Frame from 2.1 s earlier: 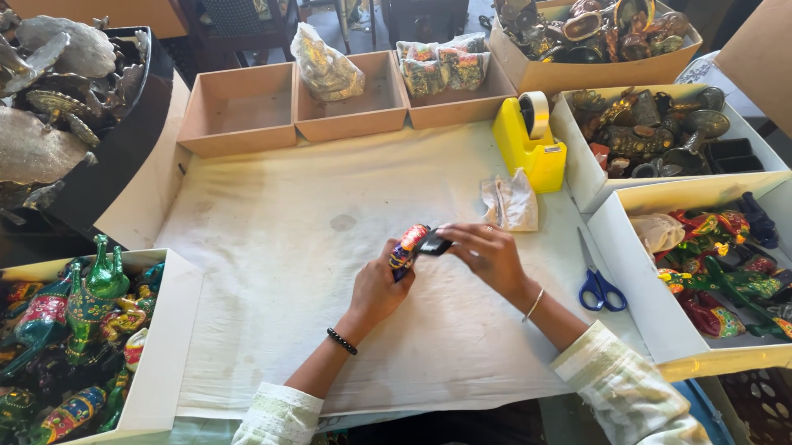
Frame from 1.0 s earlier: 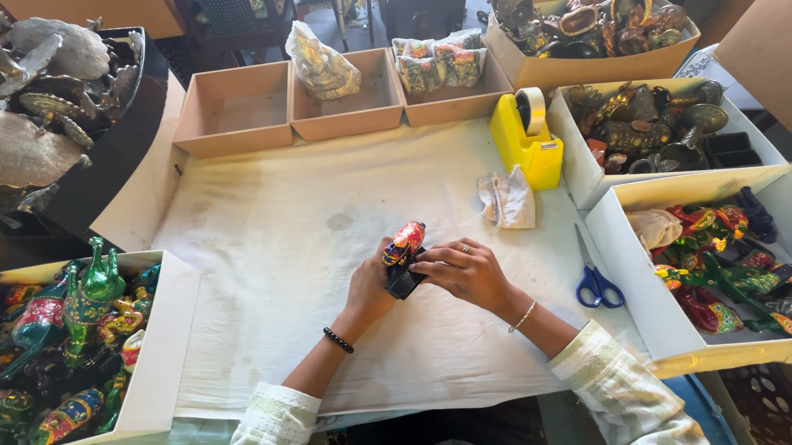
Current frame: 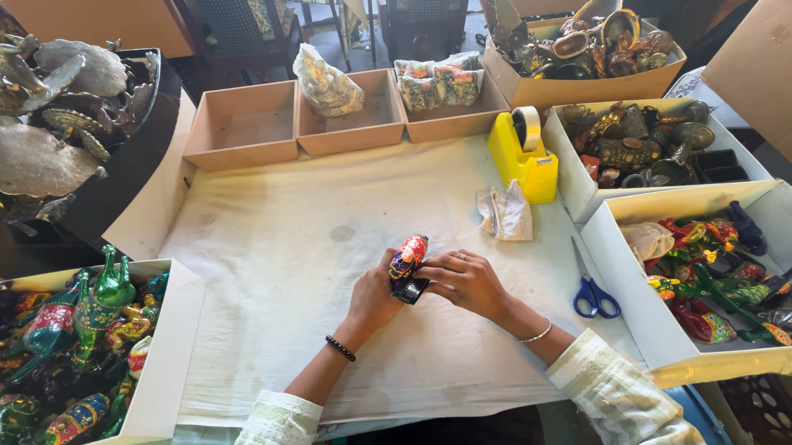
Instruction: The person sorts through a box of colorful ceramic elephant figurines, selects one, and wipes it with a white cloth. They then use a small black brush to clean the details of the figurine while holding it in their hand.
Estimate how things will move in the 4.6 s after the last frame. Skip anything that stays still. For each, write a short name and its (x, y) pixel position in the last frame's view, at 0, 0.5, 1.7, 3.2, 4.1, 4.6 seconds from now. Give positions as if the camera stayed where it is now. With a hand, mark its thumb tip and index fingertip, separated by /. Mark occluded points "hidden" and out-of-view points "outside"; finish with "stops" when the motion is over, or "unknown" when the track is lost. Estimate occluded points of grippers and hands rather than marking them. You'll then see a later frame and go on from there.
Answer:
small black brush: (412, 288) (413, 289) (413, 288) (431, 268) (426, 265) (426, 251)
right hand: (425, 290)/(419, 273) (425, 291)/(420, 272) (426, 291)/(420, 271) (443, 263)/(435, 254) (438, 273)/(433, 253) (427, 275)/(435, 227)

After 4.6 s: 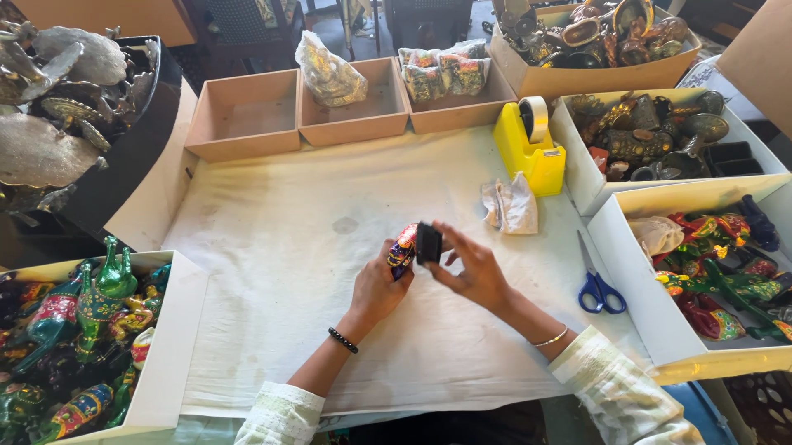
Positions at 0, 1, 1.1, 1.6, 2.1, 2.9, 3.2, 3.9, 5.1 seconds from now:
purple painted animal figurine: (403, 247) (407, 249) (411, 253) (402, 230) (404, 243) (413, 246) (405, 244) stops
small black brush: (428, 244) (436, 242) (439, 247) (451, 225) (436, 236) (443, 235) (443, 234) (446, 235) (429, 249)
left hand: (410, 267)/(401, 245) (411, 269)/(400, 249) (418, 276)/(401, 249) (410, 264)/(397, 239) (418, 274)/(409, 262) (414, 268)/(404, 237) (407, 279)/(374, 215) (410, 283)/(383, 231) (416, 281)/(384, 221)
right hand: (430, 267)/(438, 219) (436, 258)/(446, 207) (437, 263)/(447, 210) (452, 239)/(455, 205) (440, 251)/(439, 219) (446, 248)/(447, 218) (447, 245)/(448, 217) (449, 243)/(448, 216) (437, 263)/(432, 230)

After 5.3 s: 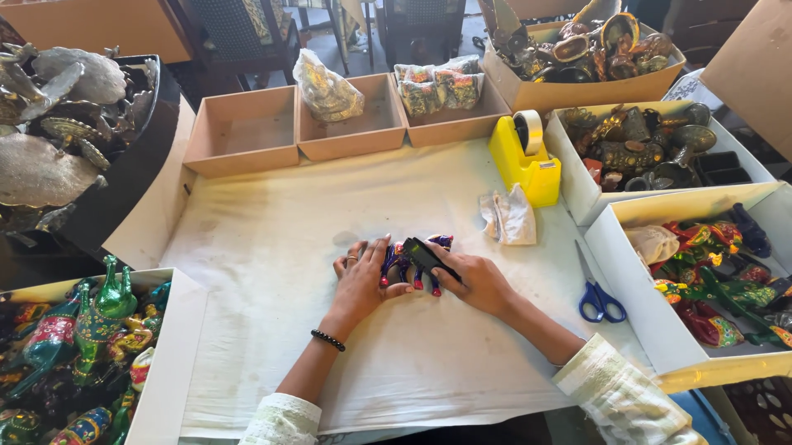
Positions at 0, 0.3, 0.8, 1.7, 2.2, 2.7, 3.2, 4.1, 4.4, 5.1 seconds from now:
small black brush: (428, 261) (428, 259) (433, 255) (423, 266) (409, 268) (410, 267) (411, 262) (423, 252) (420, 249) (435, 246)
right hand: (435, 273)/(429, 240) (437, 272)/(429, 239) (438, 267)/(434, 235) (429, 283)/(421, 243) (424, 288)/(411, 252) (429, 279)/(414, 249) (438, 268)/(420, 249) (453, 257)/(432, 237) (447, 252)/(429, 234) (454, 251)/(443, 230)

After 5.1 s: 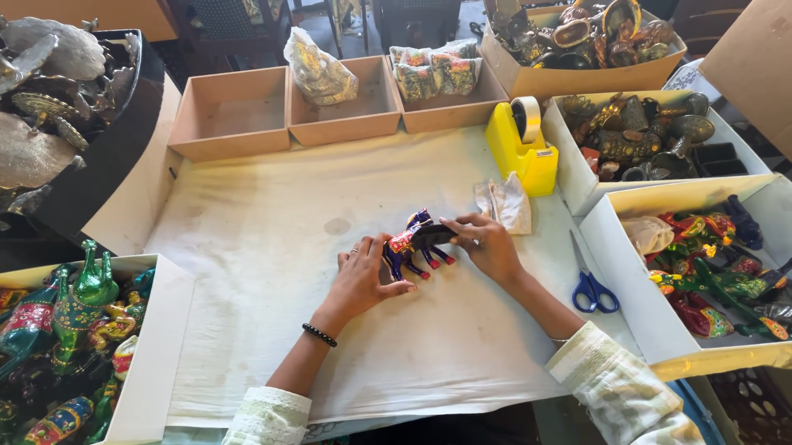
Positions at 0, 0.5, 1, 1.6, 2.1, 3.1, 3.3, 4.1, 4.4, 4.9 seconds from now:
small black brush: (434, 235) (431, 238) (427, 237) (438, 232) (431, 233) (421, 240) (427, 239) (410, 263) (432, 232) (434, 229)
right hand: (453, 241)/(442, 220) (453, 240)/(438, 223) (450, 239)/(435, 224) (460, 235)/(445, 216) (456, 238)/(441, 217) (445, 243)/(429, 224) (450, 244)/(435, 224) (436, 265)/(408, 250) (454, 237)/(439, 216) (458, 235)/(442, 214)

